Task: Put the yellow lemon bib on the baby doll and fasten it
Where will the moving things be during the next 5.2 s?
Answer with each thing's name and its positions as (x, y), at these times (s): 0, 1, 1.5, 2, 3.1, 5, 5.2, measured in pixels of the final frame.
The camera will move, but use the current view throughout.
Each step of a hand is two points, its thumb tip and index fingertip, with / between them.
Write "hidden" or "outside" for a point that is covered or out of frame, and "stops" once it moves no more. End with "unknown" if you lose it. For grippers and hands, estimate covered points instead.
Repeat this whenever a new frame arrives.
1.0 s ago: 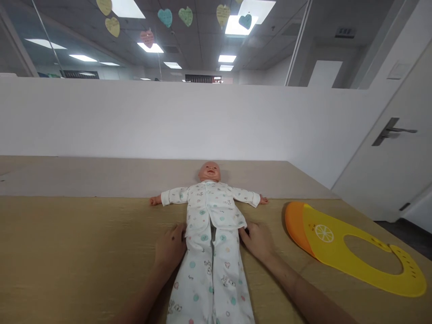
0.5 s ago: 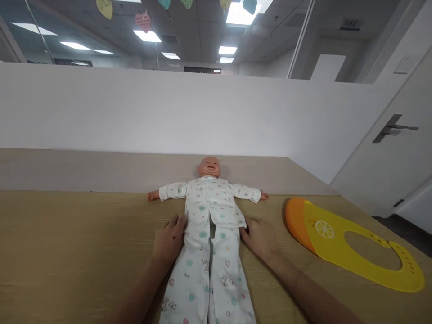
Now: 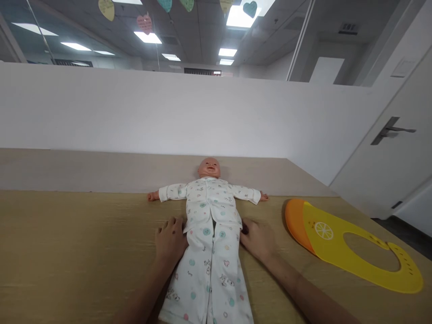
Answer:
yellow lemon bib with orange pocket: (323, 233) (323, 233) (323, 233) (323, 233) (323, 233) (312, 215) (303, 218)
left hand: (185, 230)/(183, 228) (190, 228)/(189, 212) (186, 232)/(186, 215) (182, 236)/(184, 218) (181, 236)/(197, 219) (177, 221)/(179, 215) unknown
right hand: (239, 228)/(242, 232) (234, 234)/(228, 240) (237, 231)/(235, 229) unknown

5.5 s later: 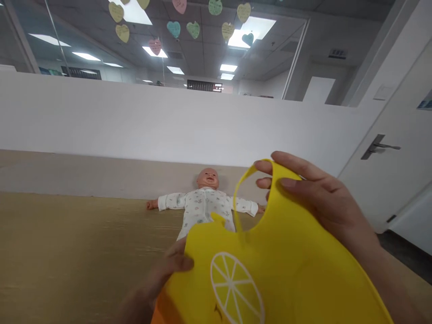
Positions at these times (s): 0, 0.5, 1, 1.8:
yellow lemon bib with orange pocket: (260, 279) (207, 212) (211, 198) (207, 203)
left hand: (196, 258)/(209, 234) (173, 197)/(181, 187) (200, 175)/(199, 174) (199, 182)/(195, 178)
right hand: (279, 175)/(273, 155) (254, 164)/(249, 141) (234, 166)/(234, 148) unknown

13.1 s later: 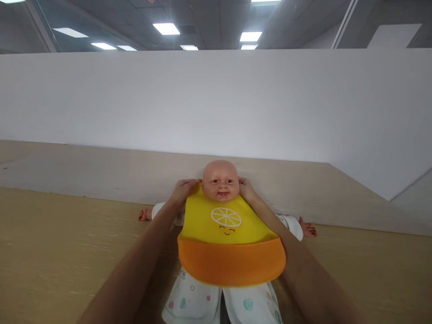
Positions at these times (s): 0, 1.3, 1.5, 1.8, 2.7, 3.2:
yellow lemon bib with orange pocket: (227, 234) (225, 233) (224, 234) (224, 229) (223, 227) (223, 226)
baby doll in white pajamas: (223, 290) (223, 294) (224, 295) (223, 286) (222, 278) (222, 278)
left hand: (202, 183)/(204, 182) (207, 186)/(206, 178) (206, 185)/(208, 179) (207, 186)/(210, 183) (205, 188)/(207, 192) (201, 199)/(201, 198)

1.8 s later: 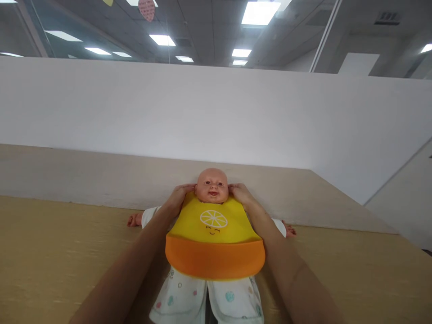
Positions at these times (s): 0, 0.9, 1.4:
left hand: (197, 191)/(201, 188) (196, 193)/(198, 196) (191, 202)/(192, 202)
right hand: (226, 193)/(221, 192) (226, 196)/(221, 195) (236, 213)/(232, 208)

